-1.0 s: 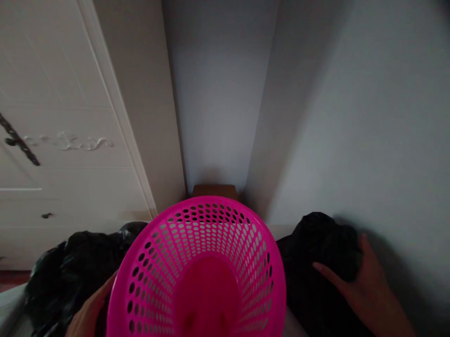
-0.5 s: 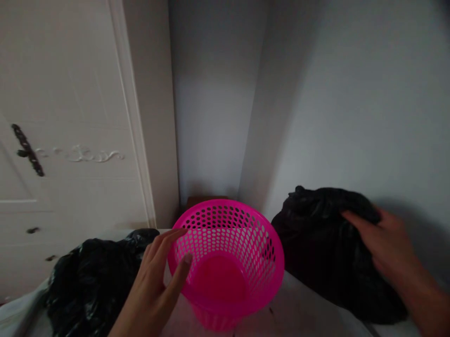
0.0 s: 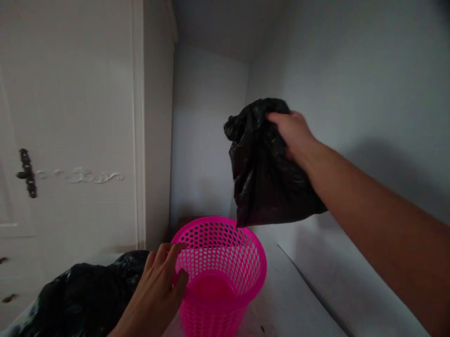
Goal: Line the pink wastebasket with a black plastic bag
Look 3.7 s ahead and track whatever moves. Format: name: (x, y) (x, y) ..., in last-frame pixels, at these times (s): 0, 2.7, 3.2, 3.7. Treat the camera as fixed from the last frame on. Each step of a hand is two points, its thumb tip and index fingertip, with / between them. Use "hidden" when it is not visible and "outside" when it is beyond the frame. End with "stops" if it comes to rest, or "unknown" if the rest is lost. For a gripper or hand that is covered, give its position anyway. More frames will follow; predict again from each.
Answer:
black plastic bag with trash: hidden (219, 257) (206, 282) (199, 281)
left hand: (182, 266)/(190, 248) (193, 297)/(208, 286) unknown

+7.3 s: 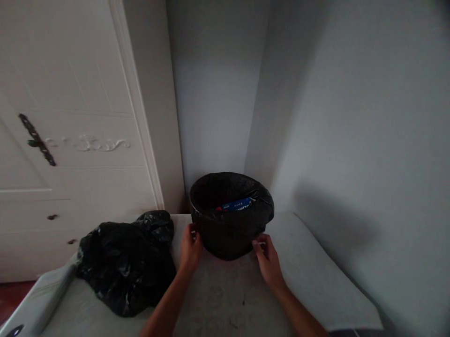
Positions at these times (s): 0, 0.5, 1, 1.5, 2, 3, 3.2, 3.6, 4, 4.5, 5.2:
black plastic bag with trash: (231, 214) (228, 219) (227, 222) (230, 219) (230, 219) (233, 206) (234, 203) (234, 202) (231, 199) stops
left hand: (201, 231)/(200, 226) (202, 233)/(200, 229) (202, 233)/(199, 234) (196, 226)/(192, 224) (195, 210)/(194, 209) (195, 186)/(196, 180) (194, 185)/(196, 178) (202, 167)/(201, 168) (208, 167)/(205, 167) (214, 166)/(217, 164) (217, 164)/(213, 164)
right hand: (255, 239)/(255, 241) (265, 226)/(263, 234) (264, 227)/(261, 228) (270, 222)/(271, 222) (259, 221)/(260, 224) (273, 198)/(268, 180) (271, 191)/(264, 180) (261, 183)/(260, 178) (260, 184)/(256, 181) (260, 181)/(253, 178) (259, 180)/(259, 183)

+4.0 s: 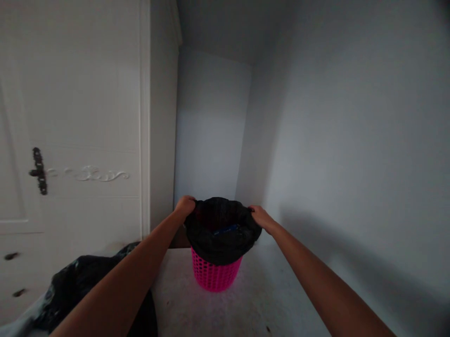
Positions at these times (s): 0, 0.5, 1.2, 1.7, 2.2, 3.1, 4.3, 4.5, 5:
pink perforated wastebasket: (217, 256) (217, 256) (217, 256) (217, 256) (217, 256) (217, 256) (217, 256) (217, 256) (212, 265)
black plastic bag with trash: (221, 230) (222, 230) (221, 229) (220, 231) (220, 237) (225, 210) (232, 209) (228, 214) (228, 186)
left hand: (201, 198)/(198, 198) (207, 197)/(210, 196) (209, 196)/(206, 195) (185, 208)/(193, 199) (184, 220)/(189, 211) (207, 167)/(208, 158) (212, 164)/(211, 157) unknown
right hand: (247, 214)/(244, 212) (248, 212)/(241, 209) (246, 211)/(247, 214) (255, 211)/(253, 202) (255, 232)/(251, 212) (262, 175)/(254, 168) (217, 163)/(222, 164) (216, 157)/(223, 159) (236, 114)/(236, 117)

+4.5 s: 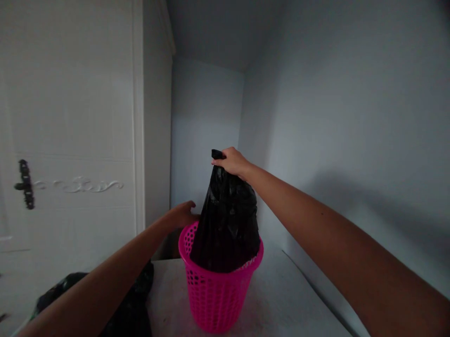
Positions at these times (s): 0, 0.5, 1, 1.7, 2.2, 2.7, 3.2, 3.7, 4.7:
pink perforated wastebasket: (219, 279) (212, 275) (196, 270) (173, 262) stops
black plastic bag with trash: (226, 220) (225, 191) (264, 168) (279, 271) (278, 278) (275, 289) (268, 301) (264, 307) (266, 310)
right hand: (211, 162)/(218, 164) (229, 119)/(230, 122) (284, 75)/(283, 70) (268, 190)/(265, 185) (284, 211)/(272, 215) (258, 213)/(256, 219) (254, 232)/(251, 233) (245, 236)/(248, 238) (262, 266)/(258, 251)

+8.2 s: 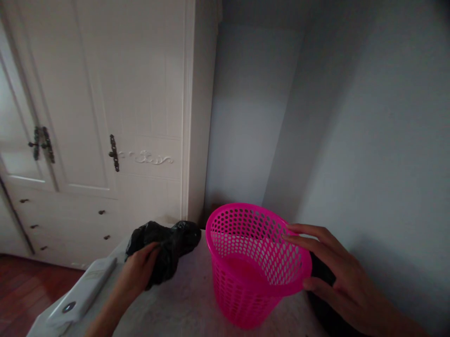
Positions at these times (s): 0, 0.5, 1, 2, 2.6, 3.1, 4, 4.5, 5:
empty black plastic bag: (160, 249) (168, 177) (245, 153) (262, 226) (251, 259) (248, 261) (250, 256) (251, 257) (256, 257)
right hand: (298, 278)/(282, 240) (187, 199)/(199, 156) (280, 128)/(279, 122) (300, 177)/(309, 179) (346, 256)/(316, 226) (317, 259)/(306, 241) (272, 224)/(275, 234) unknown

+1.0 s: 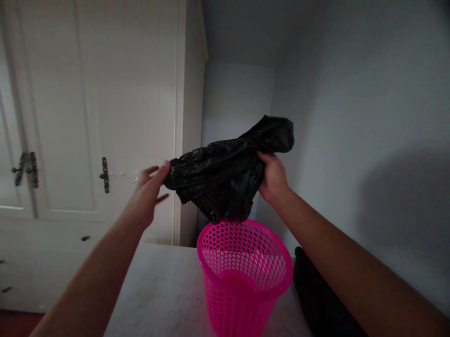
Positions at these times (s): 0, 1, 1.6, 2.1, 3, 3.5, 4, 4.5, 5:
empty black plastic bag: (226, 173) (247, 236) (239, 269) (238, 272) (241, 268) stops
left hand: (168, 162)/(165, 168) (229, 229)/(224, 192) unknown
right hand: (254, 151)/(254, 146) (278, 189)/(286, 190) (317, 255)/(295, 232) (300, 263)/(291, 248) (260, 234)/(264, 244) unknown

